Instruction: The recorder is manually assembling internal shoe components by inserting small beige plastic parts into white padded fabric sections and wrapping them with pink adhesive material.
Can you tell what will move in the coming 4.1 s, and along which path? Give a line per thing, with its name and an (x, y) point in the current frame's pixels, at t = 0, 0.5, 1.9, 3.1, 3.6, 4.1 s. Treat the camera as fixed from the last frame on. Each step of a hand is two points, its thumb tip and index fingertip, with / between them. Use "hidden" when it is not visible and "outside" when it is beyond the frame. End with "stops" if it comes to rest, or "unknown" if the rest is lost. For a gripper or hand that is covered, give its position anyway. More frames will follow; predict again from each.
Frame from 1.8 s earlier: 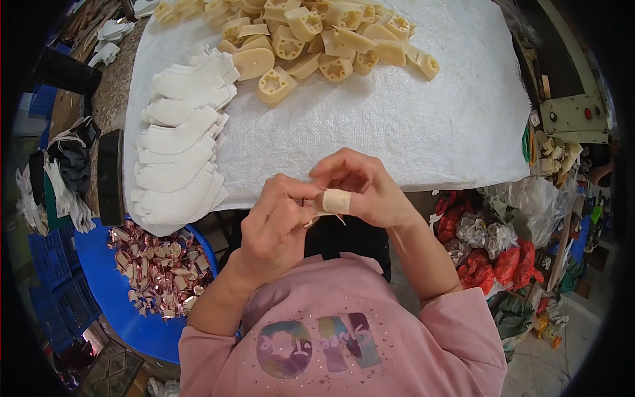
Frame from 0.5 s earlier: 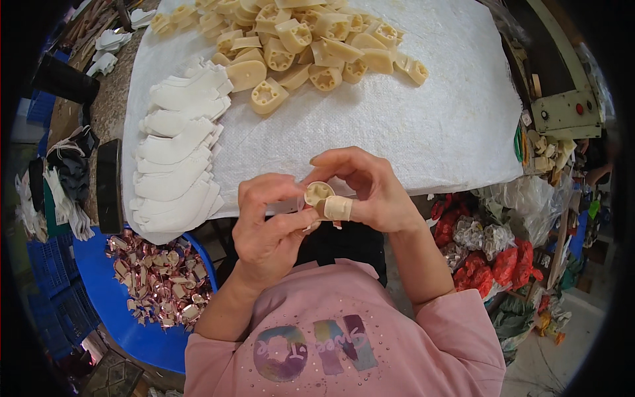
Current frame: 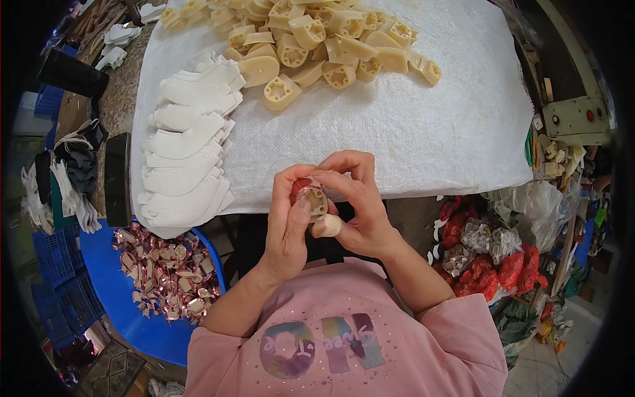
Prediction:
beige plastic heel block: (315, 202) (325, 229) (320, 201) (308, 196) (173, 226) hidden
metallic pink wrap strip with white backing: (302, 190) hidden (311, 215) (314, 213) (185, 225) hidden
left hand: (307, 200)/(312, 167) (308, 218)/(312, 167) (323, 211)/(314, 174) (327, 192)/(297, 181) (191, 221)/(162, 215) (142, 249)/(123, 242)
right hand: (313, 212)/(310, 178) (311, 201)/(301, 199) (335, 176)/(327, 183) (321, 185)/(309, 168) (274, 166)/(262, 137) (221, 138)/(192, 125)

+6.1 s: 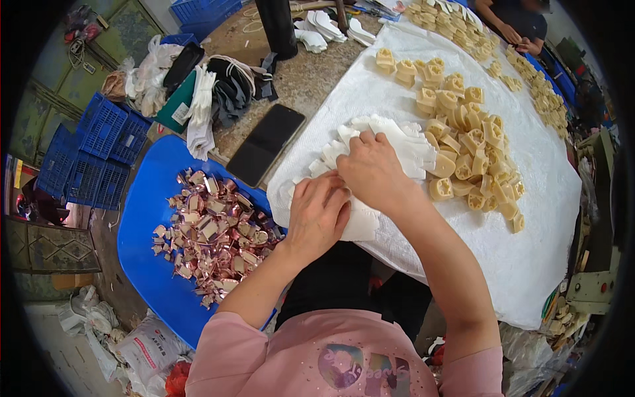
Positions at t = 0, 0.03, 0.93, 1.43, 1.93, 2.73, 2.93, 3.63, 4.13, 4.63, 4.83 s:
beige plastic heel block: hidden hidden hidden hidden hidden (480, 224) (475, 247) (432, 270) (433, 261) (425, 258) (427, 260)
metallic pink wrap strip with white backing: hidden hidden hidden (398, 224) (406, 215) (436, 230) (413, 221) (410, 246) (417, 246) (417, 258) (418, 260)
beige plastic heel block: (440, 189) (440, 189) (440, 189) (443, 194) (449, 234) stops
left hand: (342, 206)/(348, 192) (342, 207)/(349, 192) (400, 254)/(414, 226) (398, 226)/(406, 215) (398, 214)/(416, 207) (438, 233)/(442, 223) (416, 228)/(422, 226) (412, 253)/(426, 248) (416, 247)/(420, 238) (419, 261)/(424, 251) (414, 263)/(423, 250)
right hand: (349, 174)/(351, 170) (348, 175)/(350, 170) (448, 250)/(457, 239) (440, 206)/(440, 191) (441, 251)/(455, 229) (479, 230)/(484, 218) (472, 257)/(484, 240) (431, 269)/(451, 266) (431, 269)/(445, 263) (426, 278)/(426, 269) (431, 274)/(434, 264)

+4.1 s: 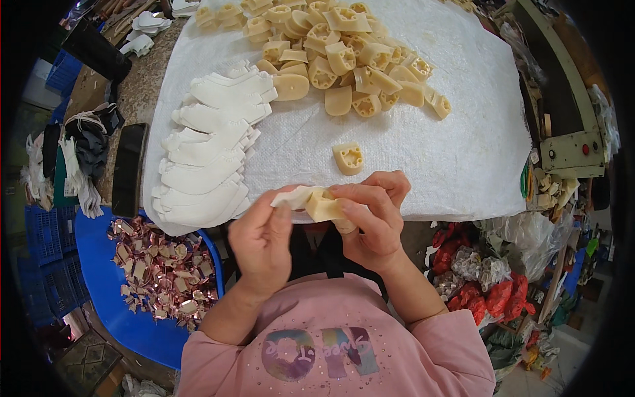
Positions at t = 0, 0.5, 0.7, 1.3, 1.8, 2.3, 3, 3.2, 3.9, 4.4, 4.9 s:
beige plastic heel block: (323, 205) (319, 204) (323, 205) (327, 224) (294, 197) (335, 223) (339, 232) (333, 231) (338, 220) (338, 214) (333, 224)
metallic pink wrap strip with white backing: (292, 198) (308, 208) (310, 210) (311, 227) (314, 178) (342, 210) (342, 220) (335, 222) (319, 210) (330, 217) (321, 215)
left hand: (284, 202)/(296, 185) (309, 211)/(309, 197) (308, 215)/(310, 195) (335, 224)/(319, 219) (290, 212)/(291, 209) (320, 236)/(323, 233) (328, 233)/(322, 234) (328, 234)/(324, 240) (329, 214)/(324, 206) (334, 218)/(327, 211) (326, 221)/(337, 183)
right hand: (334, 213)/(338, 203) (338, 223)/(327, 216) (343, 216)/(331, 206) (341, 229)/(328, 221) (334, 245)/(344, 218) (370, 215)/(349, 206) (348, 230)/(334, 211) (335, 229)/(327, 206) (343, 213)/(343, 201) (355, 225)/(351, 208) (332, 239)/(336, 199)

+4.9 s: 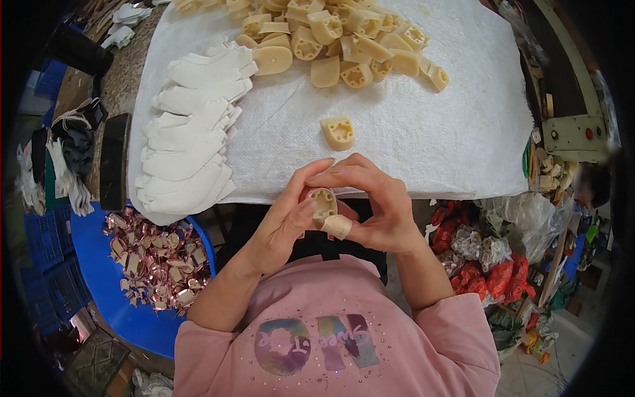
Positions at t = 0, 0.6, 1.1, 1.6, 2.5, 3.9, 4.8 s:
beige plastic heel block: (322, 204) (334, 227) (316, 207) (310, 188) (313, 197) (164, 231) hidden
metallic pink wrap strip with white backing: (309, 196) (310, 193) (311, 191) (294, 184) (316, 213) (168, 218) hidden
left hand: (313, 202)/(326, 160) (315, 225)/(317, 161) (305, 193)/(306, 158) (298, 191)/(286, 133) (323, 204)/(309, 173) (177, 229)/(151, 225) (223, 198)/(219, 180)
right hand: (323, 221)/(325, 177) (320, 201)/(312, 205) (323, 203)/(301, 176) (324, 192)/(328, 157) (324, 179)/(326, 179) (261, 158)/(248, 139) (218, 162)/(212, 153)

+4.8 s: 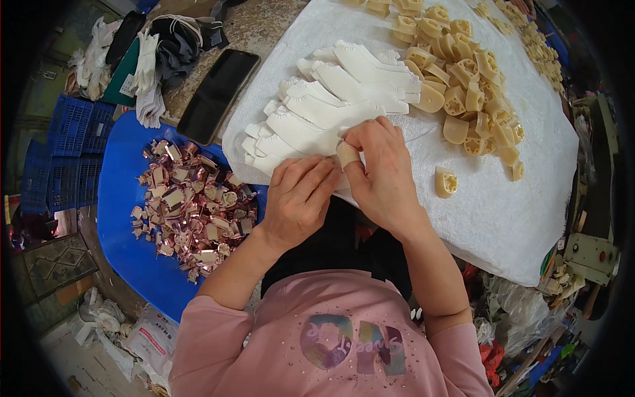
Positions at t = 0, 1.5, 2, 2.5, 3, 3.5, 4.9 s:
metallic pink wrap strip with white backing: hidden hidden (347, 139) (357, 135) (441, 208) (440, 188) (387, 173)
left hand: (324, 188)/(335, 171) (340, 156)/(357, 133) (314, 181)/(336, 167) (327, 160)/(355, 130) (313, 161)/(347, 148) (293, 154)/(316, 158) (384, 172)/(396, 164)
right hand: (351, 157)/(353, 147) (362, 166)/(364, 157) (357, 167)/(358, 154) (358, 174)/(353, 153) (486, 256)/(498, 241) (471, 219)/(476, 212) (437, 198)/(444, 176)

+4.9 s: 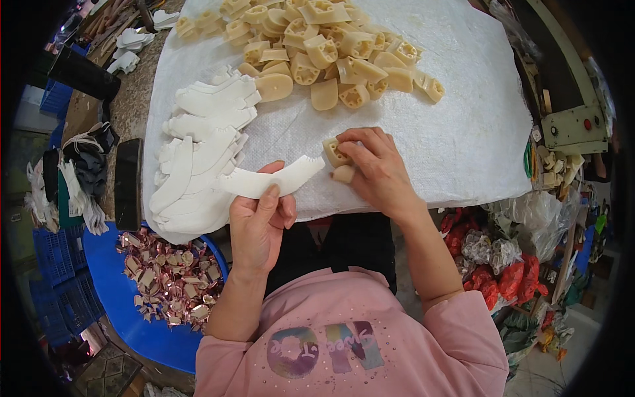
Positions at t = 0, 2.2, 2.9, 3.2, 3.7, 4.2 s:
beige plastic heel block: (336, 152) (308, 203) (322, 214) (318, 220) (291, 208) (329, 220)
metallic pink wrap strip with white backing: (272, 180) (291, 207) (312, 215) (315, 216) (311, 182) (336, 208)
left hand: (264, 181)/(281, 164) (280, 210)/(290, 200) (315, 218)/(311, 206) (323, 217)/(307, 220) (287, 221)/(288, 220) (315, 229)/(322, 224)
right hand: (351, 169)/(341, 146) (332, 215)/(323, 204) (330, 221)/(327, 211) (334, 233)/(320, 226) (332, 221)/(331, 206) (357, 215)/(338, 206)

